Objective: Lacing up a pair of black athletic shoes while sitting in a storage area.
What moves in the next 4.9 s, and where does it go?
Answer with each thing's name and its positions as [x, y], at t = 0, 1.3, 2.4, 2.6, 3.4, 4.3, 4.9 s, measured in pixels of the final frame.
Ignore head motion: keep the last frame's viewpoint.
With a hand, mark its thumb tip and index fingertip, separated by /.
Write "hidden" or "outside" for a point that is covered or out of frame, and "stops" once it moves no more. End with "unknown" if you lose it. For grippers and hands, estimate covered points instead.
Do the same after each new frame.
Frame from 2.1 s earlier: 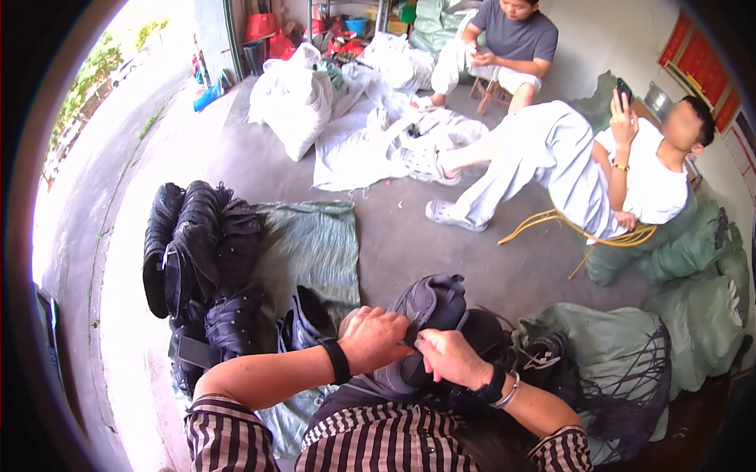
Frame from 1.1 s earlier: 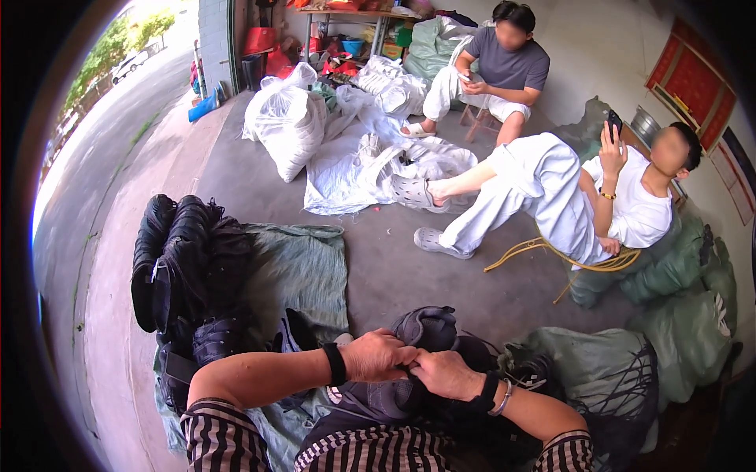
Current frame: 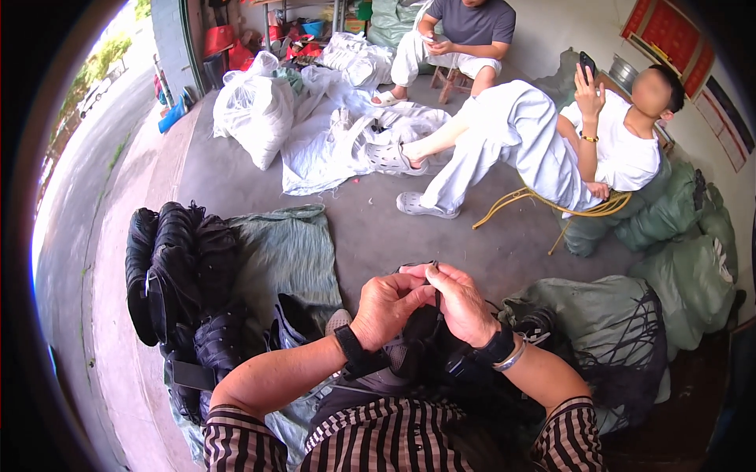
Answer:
dark grey athletic shoe: [404, 330] [404, 330] [399, 324] [401, 317] [400, 310] stops
dark flat shoelace: [436, 295] [523, 309] [417, 342] [421, 333] [421, 334] [424, 328] [469, 268]
left hand: [428, 294]/[427, 287] [456, 324]/[460, 336] [383, 399]/[397, 392] [390, 358]/[395, 346] [408, 341]/[397, 331] [409, 355]/[408, 348] [410, 356]/[413, 341]

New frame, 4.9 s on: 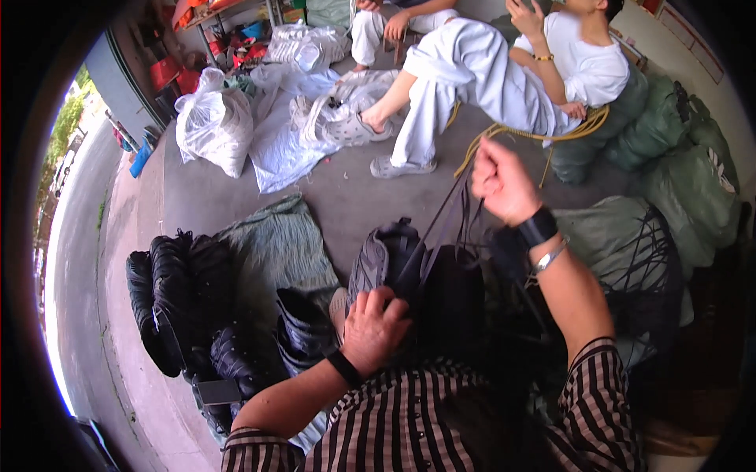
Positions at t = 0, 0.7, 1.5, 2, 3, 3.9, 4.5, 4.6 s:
dark flat shoelace: [439, 218] [427, 227] [440, 231] [428, 211] [424, 317] [383, 306] [390, 298] [393, 296]
left hand: [405, 322]/[403, 306] [388, 340]/[391, 332] [381, 310]/[377, 303] [404, 338]/[396, 324] [396, 315]/[403, 301] [136, 304]/[140, 300] [256, 247]/[262, 255] [324, 251]/[331, 258]
right hand: [470, 149]/[477, 170] [467, 135]/[472, 170] [469, 165]/[461, 194] [446, 137]/[456, 173] [492, 366]/[512, 337] [578, 282]/[577, 286] [481, 245]/[475, 233] [447, 264]/[441, 250]

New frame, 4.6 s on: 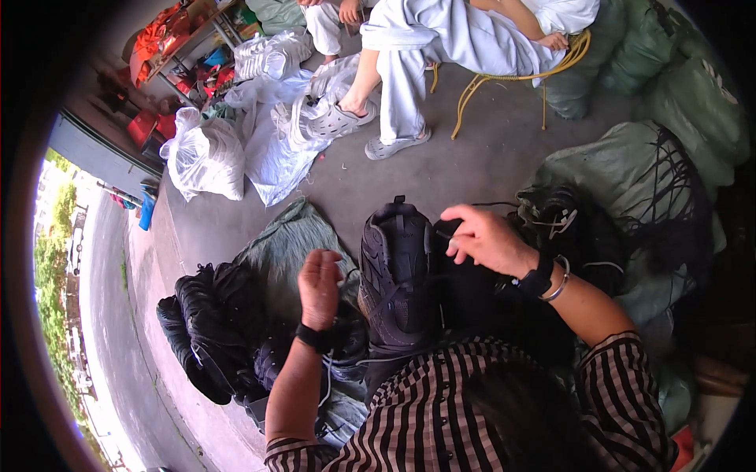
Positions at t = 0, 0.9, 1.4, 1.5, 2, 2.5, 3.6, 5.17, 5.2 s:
left hand: [329, 255]/[338, 259] [384, 297]/[390, 307] [390, 291]/[381, 296] [392, 290]/[384, 292] [384, 294]/[382, 282] [384, 295]/[383, 284] [419, 287]/[411, 283] [199, 299]/[201, 294] [213, 289]/[215, 286]
right hand: [455, 238]/[447, 224] [439, 295]/[445, 291] [435, 289]/[443, 288] [435, 288]/[441, 286] [430, 286]/[430, 265] [432, 297]/[424, 281] [435, 292]/[435, 285] [631, 186]/[627, 187] [618, 185]/[614, 187]

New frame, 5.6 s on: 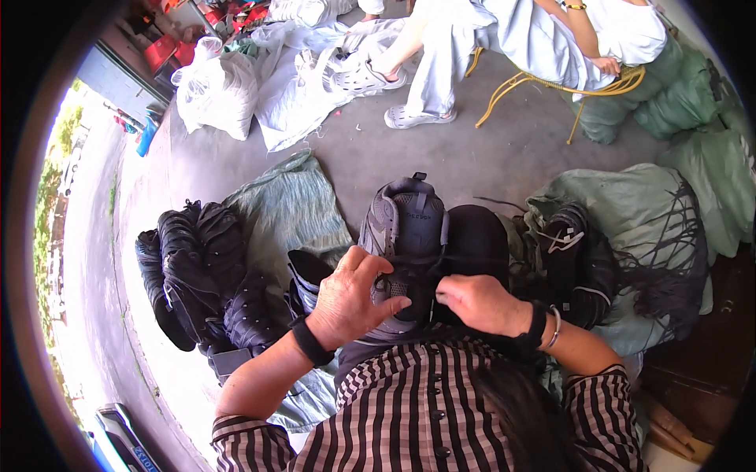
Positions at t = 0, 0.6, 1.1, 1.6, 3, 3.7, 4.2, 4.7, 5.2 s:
dark flat shoelace: [411, 264] [401, 260] [420, 257] [439, 255] [382, 249] [397, 258] [404, 260] [409, 263] [412, 264]
left hand: [392, 289]/[387, 271] [364, 255]/[363, 272] [375, 234]/[364, 243] [394, 259]/[377, 260] [276, 200]/[277, 196] [243, 222]/[245, 221] [333, 234]/[331, 210] [357, 241]/[365, 241] [368, 250]/[372, 245]
right hand: [441, 297]/[446, 296] [455, 287]/[450, 285] [466, 233]/[461, 247] [537, 228]/[528, 232] [448, 276]/[440, 266] [497, 276]/[497, 279] [494, 227]/[495, 222] [444, 263]/[448, 263] [437, 267]/[446, 265]

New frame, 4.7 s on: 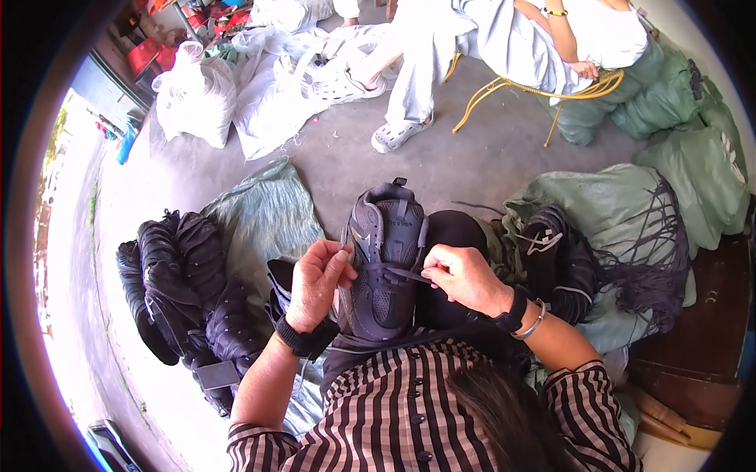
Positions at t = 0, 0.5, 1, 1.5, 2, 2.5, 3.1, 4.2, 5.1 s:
dark grey athletic shoe: [384, 262] [384, 262] [382, 261] [385, 262] [391, 241] [393, 237] [399, 258] stops
dark flat shoelace: [392, 271] [395, 272] [400, 271] [394, 271] [383, 247] [382, 251] [382, 229] [374, 240] [409, 251]
left hand: [340, 250]/[347, 250] [351, 259]/[355, 254] [369, 262]/[363, 262] [364, 260]/[366, 251] [362, 269]/[367, 253] [379, 260]/[370, 248] [372, 217]/[375, 223] [379, 257]/[389, 235] [359, 199]/[376, 230]
right hand: [427, 270]/[431, 270] [420, 274]/[429, 272] [421, 272]/[429, 274] [419, 274]/[422, 267] [403, 265]/[405, 258] [398, 255]/[401, 253] [398, 225]/[392, 232] [377, 241]/[376, 246] [592, 234]/[589, 233]

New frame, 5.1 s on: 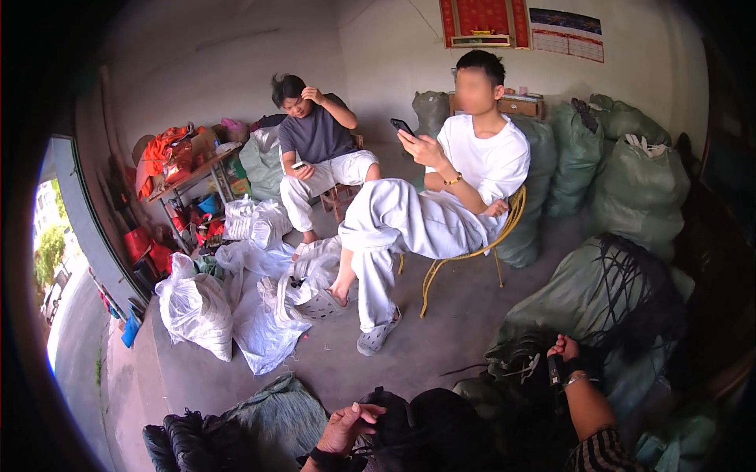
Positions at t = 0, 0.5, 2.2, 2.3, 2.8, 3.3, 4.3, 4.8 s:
dark grey athletic shoe: [385, 434] [385, 434] [385, 434] [386, 434] [383, 434] [382, 443] [370, 443] [373, 444]
dark flat shoelace: [408, 427] [360, 428] [401, 436] [404, 437] [405, 436] [395, 439] [408, 436] [407, 445]
left hand: [353, 404]/[373, 420] [280, 393]/[297, 396] [393, 437]/[393, 437] [396, 439]/[390, 434] [399, 445]/[392, 438] [375, 433]/[365, 438] [388, 444]/[382, 439] [383, 452]/[384, 451]
right hand: [562, 332]/[558, 334] [433, 396]/[430, 406] [414, 421]/[413, 422] [416, 419]/[415, 422] [416, 412]/[414, 419] [417, 418]/[417, 424] [429, 439]/[427, 437] [432, 445]/[427, 443]

